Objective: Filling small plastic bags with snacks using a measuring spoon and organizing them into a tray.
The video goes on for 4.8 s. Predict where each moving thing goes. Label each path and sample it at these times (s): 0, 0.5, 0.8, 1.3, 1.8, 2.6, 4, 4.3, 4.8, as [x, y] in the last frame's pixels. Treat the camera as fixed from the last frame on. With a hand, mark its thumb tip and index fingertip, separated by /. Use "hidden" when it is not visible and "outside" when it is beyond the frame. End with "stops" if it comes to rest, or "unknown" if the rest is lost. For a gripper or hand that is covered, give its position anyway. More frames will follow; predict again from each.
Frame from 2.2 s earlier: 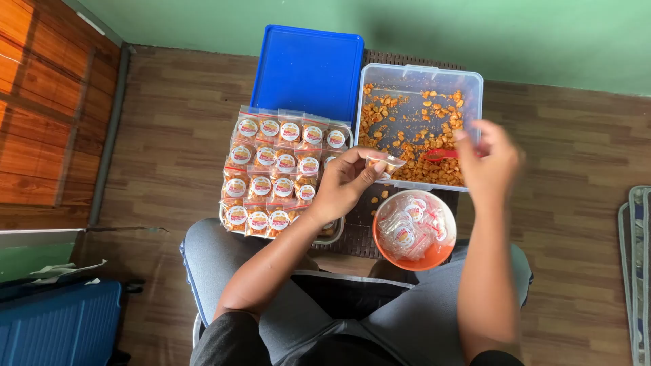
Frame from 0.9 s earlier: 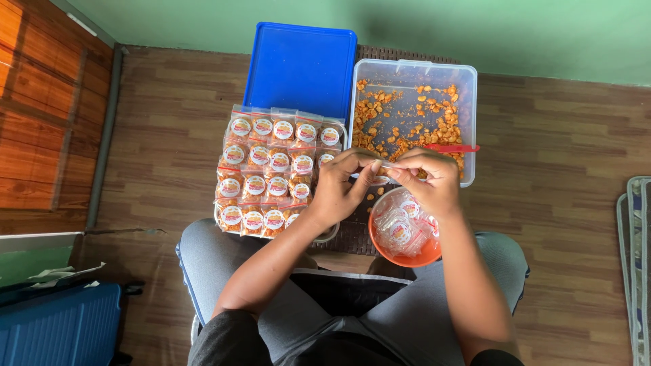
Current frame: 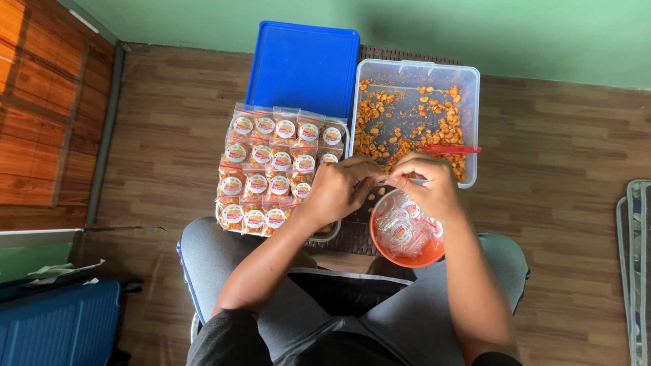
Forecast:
small labeled zip bag: [382, 178] [368, 181] [359, 183] [356, 175] [335, 136] stops
left hand: [378, 175]/[383, 175] [371, 175]/[368, 177] [358, 173]/[355, 167] [353, 182]/[345, 170] [328, 140]/[329, 123] [328, 140]/[320, 125] [375, 171]/[372, 164] [372, 172]/[370, 165] [384, 183]/[380, 161]
right hand: [386, 176]/[388, 178] [379, 176]/[381, 178] [365, 187]/[366, 176] [352, 199]/[361, 165] [339, 148]/[336, 140] [340, 150]/[339, 142] [402, 229]/[406, 216] [407, 221]/[409, 222] [422, 195]/[419, 195]

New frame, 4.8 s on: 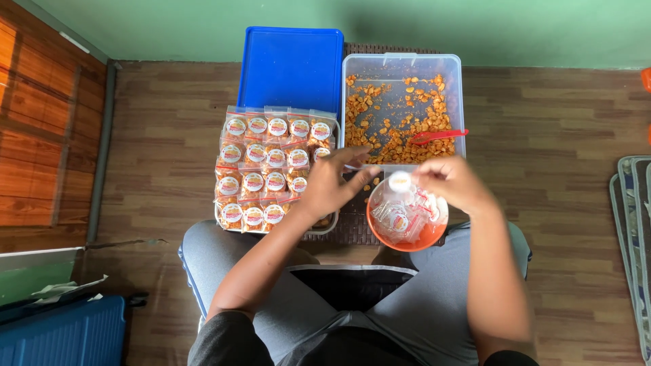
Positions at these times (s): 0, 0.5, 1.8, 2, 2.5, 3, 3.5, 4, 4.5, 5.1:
small labeled zip bag: [401, 183] [388, 152] [369, 167] [371, 168] [368, 164] [368, 164] [378, 158] [372, 164] [365, 178] [365, 179]
left hand: [374, 169]/[369, 149] [377, 168]/[364, 136] [373, 178]/[362, 149] [377, 178]/[365, 150] [375, 174]/[365, 151] [377, 170]/[375, 152] [379, 169]/[376, 166] [382, 179]/[381, 148] [378, 188]/[380, 163] [379, 187]/[382, 165]
right hand: [413, 180]/[411, 181] [402, 157]/[400, 162] [371, 180]/[370, 179] [363, 187]/[370, 180] [370, 177]/[370, 182] [381, 169]/[376, 171] [392, 170]/[386, 172] [381, 170]/[373, 164] [384, 189]/[375, 188] [374, 190]/[378, 193]

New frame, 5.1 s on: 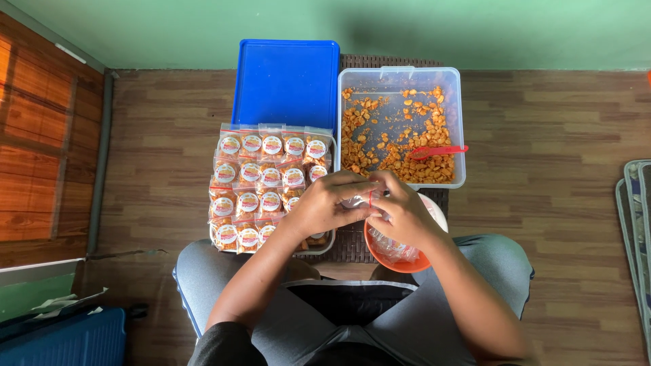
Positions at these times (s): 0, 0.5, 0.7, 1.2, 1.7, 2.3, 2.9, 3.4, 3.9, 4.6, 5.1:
small labeled zip bag: [360, 200] [366, 203] [366, 202] [350, 185] [332, 170] [324, 164] [333, 169] [339, 169] [356, 150] [380, 133] [378, 123]
red measuring spoon: [437, 150] [437, 150] [437, 150] [437, 150] [436, 150] [363, 113] [369, 159] [378, 157] [407, 138] [428, 132] [425, 126]
left hand: [374, 212]/[376, 188] [378, 216]/[380, 195] [378, 214]/[381, 194] [364, 199]/[367, 173] [345, 182]/[345, 153] [338, 175]/[335, 146] [347, 181]/[345, 154] [354, 179]/[348, 155] [363, 158]/[365, 133] [396, 144]/[392, 118] [391, 126]/[386, 99]
right hand: [370, 209]/[375, 213] [369, 210]/[368, 210] [369, 206]/[368, 209] [427, 161]/[426, 148] [459, 151]/[467, 147] [389, 120]/[382, 114] [393, 156]/[387, 154] [398, 152]/[390, 150] [437, 131]/[430, 124] [438, 116]/[428, 108] [433, 123]/[420, 111]

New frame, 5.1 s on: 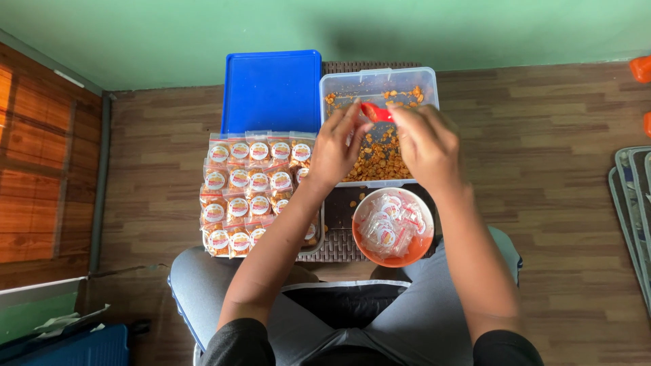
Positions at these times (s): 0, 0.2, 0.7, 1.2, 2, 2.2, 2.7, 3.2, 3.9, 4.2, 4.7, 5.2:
small labeled zip bag: [357, 122] [340, 115] [309, 144] [314, 146] [316, 144] [319, 145] [325, 142] [347, 142] [359, 131] [363, 126] [354, 122] [328, 140]
red measuring spoon: [379, 114] [397, 102] [387, 130] [367, 156] [364, 160] [359, 163] [366, 155] [400, 119] [385, 116] [386, 112] [415, 94] [402, 137]
left hand: [370, 124]/[363, 99] [342, 117]/[336, 91] [280, 139]/[318, 121] [305, 151]/[324, 126] [328, 155]/[320, 127] [331, 156]/[324, 129] [337, 153]/[326, 129] [362, 150]/[349, 129] [375, 137]/[360, 117] [374, 131]/[365, 112] [348, 116]/[361, 102] [317, 140]/[336, 118]
right hand: [403, 117]/[389, 106] [439, 101]/[432, 91] [410, 122]/[404, 115] [382, 148]/[376, 147] [376, 151]/[373, 150] [370, 154]/[367, 153] [381, 144]/[379, 145] [432, 111]/[427, 109] [413, 109]/[398, 105] [415, 108]/[399, 102] [459, 92]/[449, 86] [416, 118]/[410, 120]

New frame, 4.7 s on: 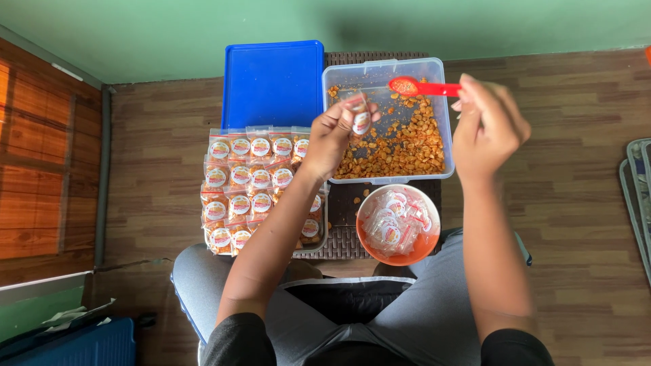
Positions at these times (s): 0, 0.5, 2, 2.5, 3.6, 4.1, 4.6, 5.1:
small labeled zip bag: [358, 117] [332, 137] [350, 147] [355, 142] [336, 147] [340, 140] [354, 145] [342, 149]
red measuring spoon: [423, 88] [407, 131] [399, 117] [393, 117] [401, 129] [411, 128] [417, 126] [425, 141]
left hand: [352, 111]/[366, 96] [320, 137]/[339, 113] [368, 158]/[352, 138] [377, 149]/[358, 131] [318, 141]/[345, 123] [325, 128]/[351, 124] [343, 124]/[368, 134] [357, 164]/[343, 124]
right hand: [470, 86]/[460, 80] [423, 112]/[416, 113] [435, 99]/[431, 93] [426, 103]/[423, 92] [423, 116]/[413, 113] [433, 113]/[423, 114] [440, 112]/[429, 110] [454, 122]/[453, 113]

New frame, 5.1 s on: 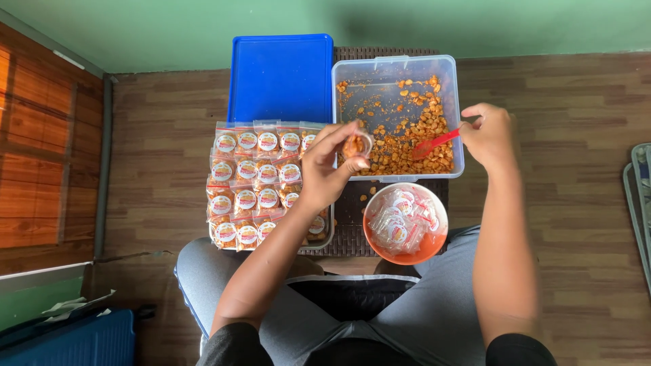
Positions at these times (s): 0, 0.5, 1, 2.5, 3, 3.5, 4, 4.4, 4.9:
small labeled zip bag: [355, 147] [351, 168] [362, 165] [365, 175] [360, 181] [340, 181] [309, 174] [309, 174] [307, 181]
left hand: [370, 163]/[356, 122] [380, 182]/[356, 153] [368, 173]/[363, 151] [362, 171]/[365, 170] [358, 175]/[360, 176] [329, 168]/[324, 146] [292, 163]/[289, 150] [289, 160]/[284, 147] [300, 161]/[291, 147]
right hand: [466, 122]/[466, 113] [445, 113]/[462, 94] [374, 164]/[370, 156] [371, 171]/[370, 175] [366, 182]/[367, 183] [339, 200]/[339, 167] [304, 175]/[319, 165] [313, 172]/[317, 164] [378, 159]/[388, 153]

